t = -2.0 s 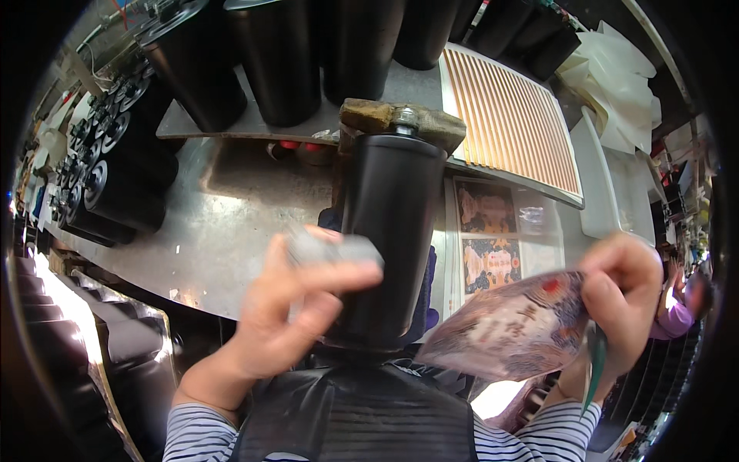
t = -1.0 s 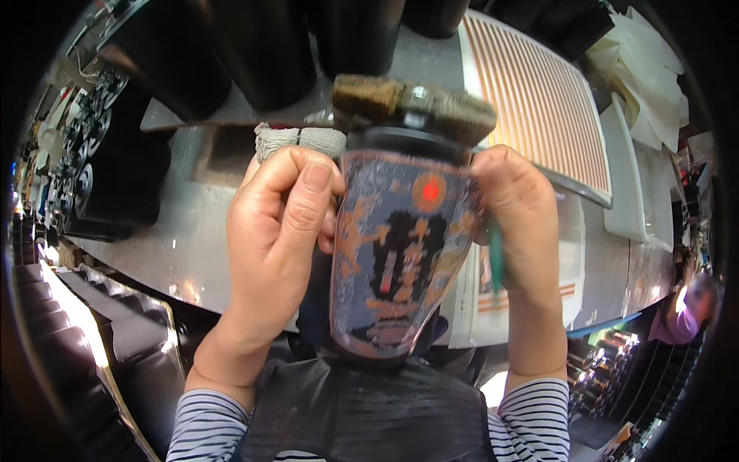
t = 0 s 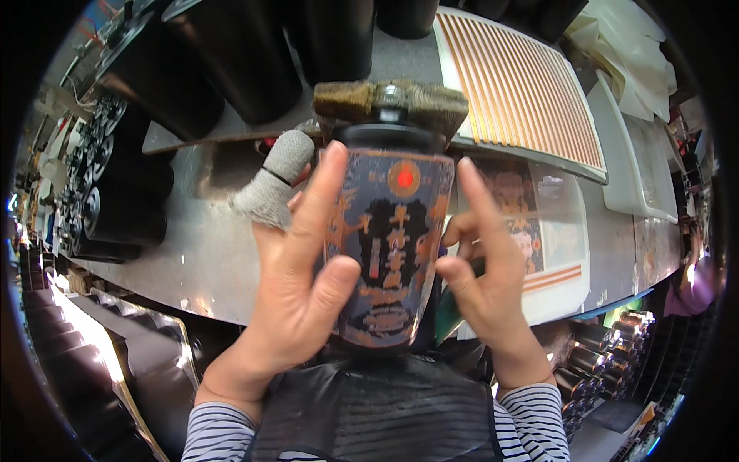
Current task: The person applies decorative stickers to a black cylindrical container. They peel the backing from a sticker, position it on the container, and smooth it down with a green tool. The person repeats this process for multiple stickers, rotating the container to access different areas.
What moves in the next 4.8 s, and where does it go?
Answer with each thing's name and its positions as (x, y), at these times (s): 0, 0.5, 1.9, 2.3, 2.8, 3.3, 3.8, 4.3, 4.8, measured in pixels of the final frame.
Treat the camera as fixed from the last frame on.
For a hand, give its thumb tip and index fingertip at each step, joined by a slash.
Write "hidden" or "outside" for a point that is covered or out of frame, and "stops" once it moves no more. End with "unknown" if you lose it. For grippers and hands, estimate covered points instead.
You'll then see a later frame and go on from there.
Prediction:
black cylindrical bottle: (387, 237) (385, 231) (381, 235) (378, 237) (384, 239) (383, 233) (387, 232) (386, 229) (388, 221)
large blue and gold label decal: (388, 245) (388, 245) (388, 246) (386, 246) (394, 238) (386, 237) (421, 238) (418, 234) (416, 218)
green squeegee: (448, 314) (439, 307) (433, 321) (435, 317) (447, 339) (461, 339) (424, 298) (374, 126) (369, 306)
left hand: (348, 254)/(326, 170) (367, 232)/(339, 144) (337, 146)/(353, 111) (329, 163)/(345, 117) (352, 349)/(338, 193) (345, 345)/(322, 205) (392, 344)/(332, 226) (340, 345)/(307, 252) (380, 341)/(324, 234)
right hand: (434, 262)/(464, 170) (410, 289)/(442, 158) (418, 291)/(462, 164) (422, 289)/(464, 157) (430, 346)/(460, 177) (446, 329)/(462, 172) (470, 247)/(478, 200) (396, 193)/(394, 149) (433, 234)/(426, 205)

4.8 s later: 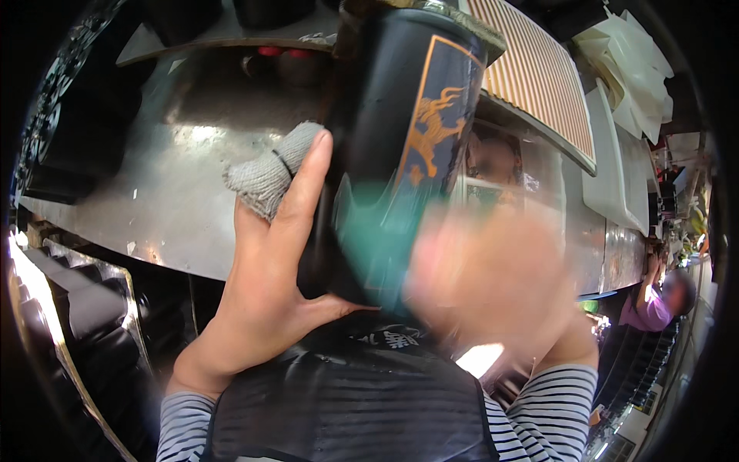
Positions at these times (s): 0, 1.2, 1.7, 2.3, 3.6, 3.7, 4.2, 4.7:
black cylindrical bottle: (398, 150) (390, 155) (378, 153) (376, 157) (398, 160) (393, 163) (396, 157) (424, 135)
large blue and gold label decal: (433, 150) (393, 161) (375, 164) (364, 167) (418, 175) (418, 165) (408, 174) (416, 148)
green squeegee: (379, 240) (348, 341) (447, 47) (439, 159) (445, 142) (363, 214) (530, 198) (464, 225)
left hand: (370, 297)/(327, 143) (365, 276)/(317, 152) (358, 281)/(304, 150) (357, 283)/(297, 154) (363, 289)/(323, 155) (343, 291)/(312, 163) (385, 309)/(366, 139) (439, 198)/(317, 59)
right hand: (473, 155)/(471, 120) (422, 288)/(406, 265) (477, 150)/(475, 113) (470, 195)/(481, 178) (492, 156)/(489, 114) (455, 189)/(424, 153) (539, 196)/(533, 204) (431, 127)/(465, 158)

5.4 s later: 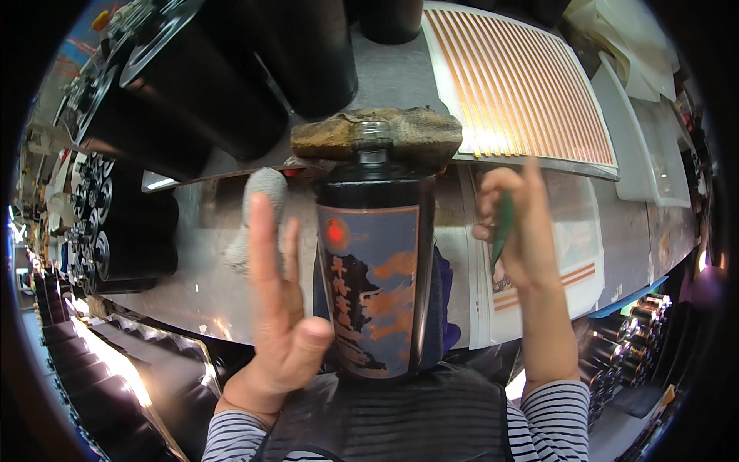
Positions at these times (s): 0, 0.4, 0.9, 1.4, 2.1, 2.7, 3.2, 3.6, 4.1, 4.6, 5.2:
large blue and gold label decal: (369, 289) (368, 290) (386, 296) stops
green squeegee: (502, 225) (427, 300) (424, 400) (505, 364) (517, 378) (539, 402) (503, 292) (495, 270) (498, 267) (499, 269) (494, 265)
thin gold strip decal: (554, 291) (554, 291) (554, 291) (550, 300) (543, 363) (474, 363) (418, 215) (420, 212) (421, 214) (424, 214) (445, 207)
left hand: (331, 334)/(245, 199) (351, 341)/(330, 228) (368, 399)/(347, 348) (377, 373)/(300, 298) (499, 399)/(492, 397) (442, 387)/(458, 372) (327, 222)/(316, 234) (334, 205)/(314, 209) (335, 206)/(316, 210) (334, 202)/(315, 207) (324, 182)/(333, 148)
right hand: (519, 167)/(488, 192) (450, 316)/(444, 318) (448, 391)/(443, 386) (500, 330)/(501, 316) (494, 398)/(497, 395) (490, 372)/(490, 356) (443, 215)/(452, 208) (434, 203)/(452, 194) (432, 206)/(459, 197) (433, 204)/(460, 198) (433, 205)/(467, 195)

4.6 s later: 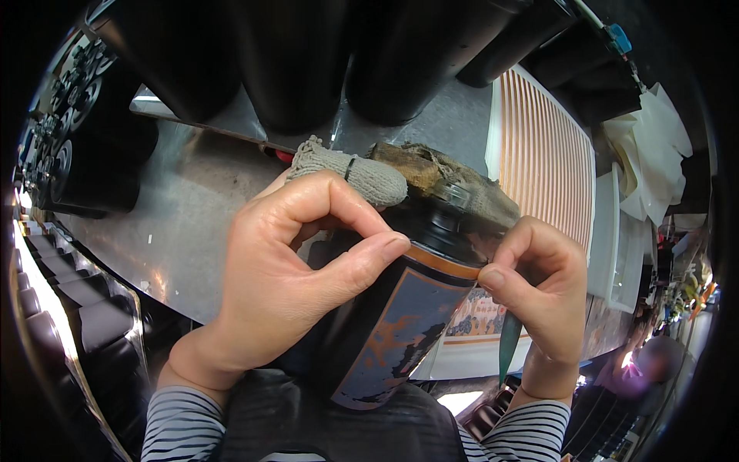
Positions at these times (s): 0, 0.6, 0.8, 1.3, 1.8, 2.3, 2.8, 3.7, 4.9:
black cylindrical bottle: (393, 312) (393, 312) (393, 312) (393, 312) (404, 308) (386, 309) (394, 295) (396, 305) (404, 309)
large blue and gold label decal: (401, 335) (401, 335) (401, 335) (401, 335) (412, 335) (401, 324) (387, 274) (382, 276) (394, 314)
green squeegee: (509, 343) (505, 338) (505, 339) (503, 334) (513, 332) (522, 330) (532, 337) (526, 327) (518, 343)
thin gold strip decal: (442, 264) (446, 263) (443, 255) (404, 237) (465, 263) (446, 254) (431, 252) (476, 262) (453, 248)
left hand: (397, 243)/(373, 239) (403, 224)/(409, 182) (397, 215)/(406, 176) (408, 326)/(440, 264) (392, 321)/(418, 250) (408, 331)/(380, 219) (394, 324)/(467, 290) (405, 320)/(464, 281) (434, 359)/(378, 199)
right hand: (473, 272)/(494, 275) (473, 273)/(499, 273) (475, 273)/(502, 274) (470, 268)/(493, 274) (507, 242)/(493, 267) (530, 239)/(507, 270) (539, 250)/(515, 271) (508, 266)/(510, 264) (504, 275)/(505, 274)

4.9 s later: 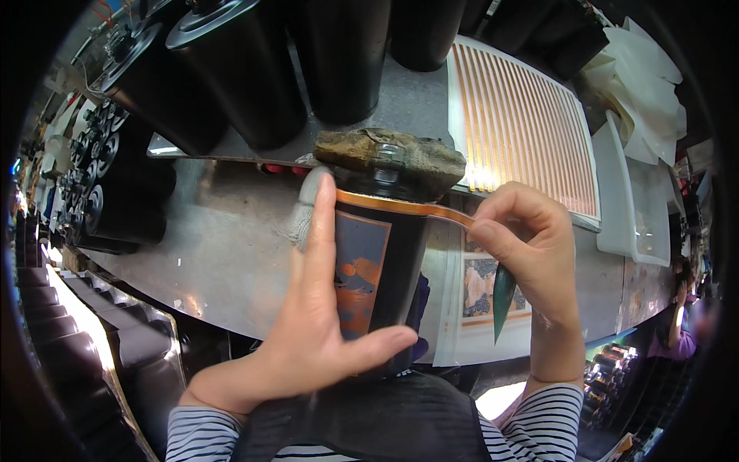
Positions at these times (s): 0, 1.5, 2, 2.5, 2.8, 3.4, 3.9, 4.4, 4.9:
black cylindrical bottle: (375, 275) (373, 265) (378, 280) (381, 275) (372, 275) (382, 283) (362, 291) (369, 283) (372, 291)
large blue and gold label decal: (360, 277) hidden hidden hidden hidden hidden (396, 315) (403, 299) (398, 301)
green squeegee: (503, 298) (498, 288) (471, 293) (475, 297) (460, 294) (448, 327) (433, 356) (429, 347) (450, 357)
thin gold strip decal: (398, 207) (404, 208) (403, 217) (395, 209) (382, 213) (422, 205) (356, 211) (384, 212) (400, 209)
left hand: (403, 317)/(326, 179) (384, 282)/(446, 227) (361, 290)/(380, 217) (401, 308)/(345, 183) (369, 293)/(333, 204) (385, 291)/(415, 210) (351, 287)/(392, 220) (382, 203)/(373, 195) (385, 210)/(370, 168)
right hand: (469, 228)/(474, 229) (483, 209)/(465, 218) (443, 220)/(441, 221) (446, 214)/(448, 219) (423, 215)/(433, 222) (434, 256)/(429, 223) (426, 295)/(430, 244) (428, 294)/(433, 241) (427, 293)/(438, 242)

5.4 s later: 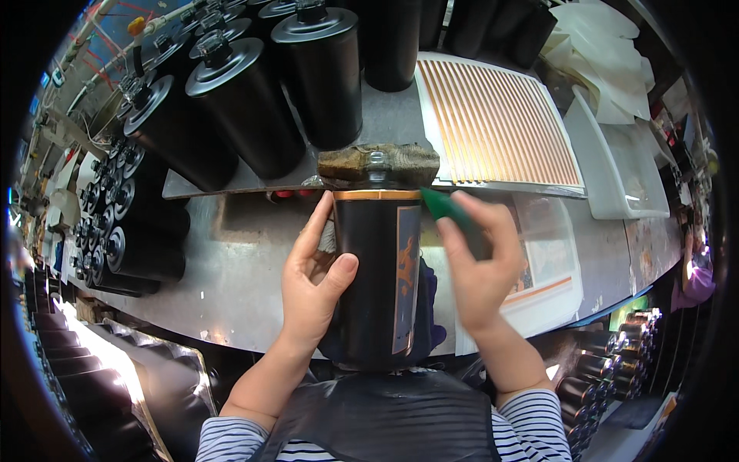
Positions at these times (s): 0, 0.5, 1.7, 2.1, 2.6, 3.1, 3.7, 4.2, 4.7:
black cylindrical bottle: (378, 275) (379, 253) (371, 267) (379, 268) (369, 241) (374, 269) stops
large blue and gold label decal: (405, 277) (406, 323) (403, 297) (412, 255) (400, 231) (399, 272) stops
green squeegee: (448, 213) (458, 227) (412, 235) (408, 285) (376, 291) (491, 369) (482, 385) (469, 406) (441, 390)
thin gold strip decal: (376, 195) (376, 197) (374, 197) (377, 204) (388, 197) (407, 178) stops
thin gold strip decal: (535, 291) (535, 291) (535, 291) (535, 291) (535, 291) (532, 295) (533, 339) (429, 395) (384, 363)
left hand: (359, 254)/(332, 195) (405, 257)/(460, 221) (321, 269)/(327, 225) (358, 273)/(332, 207) (340, 269)/(339, 210) (329, 314)/(326, 254) (482, 372)/(484, 375) (397, 398)/(400, 389) (353, 364)/(350, 364)
right hand: (446, 227)/(458, 190) (452, 211)/(452, 203) (436, 251)/(421, 228) (424, 286)/(415, 264) (389, 302)/(388, 269) (484, 334)/(483, 315) (483, 379)/(487, 373) (437, 383)/(441, 371) (410, 354)/(421, 348)

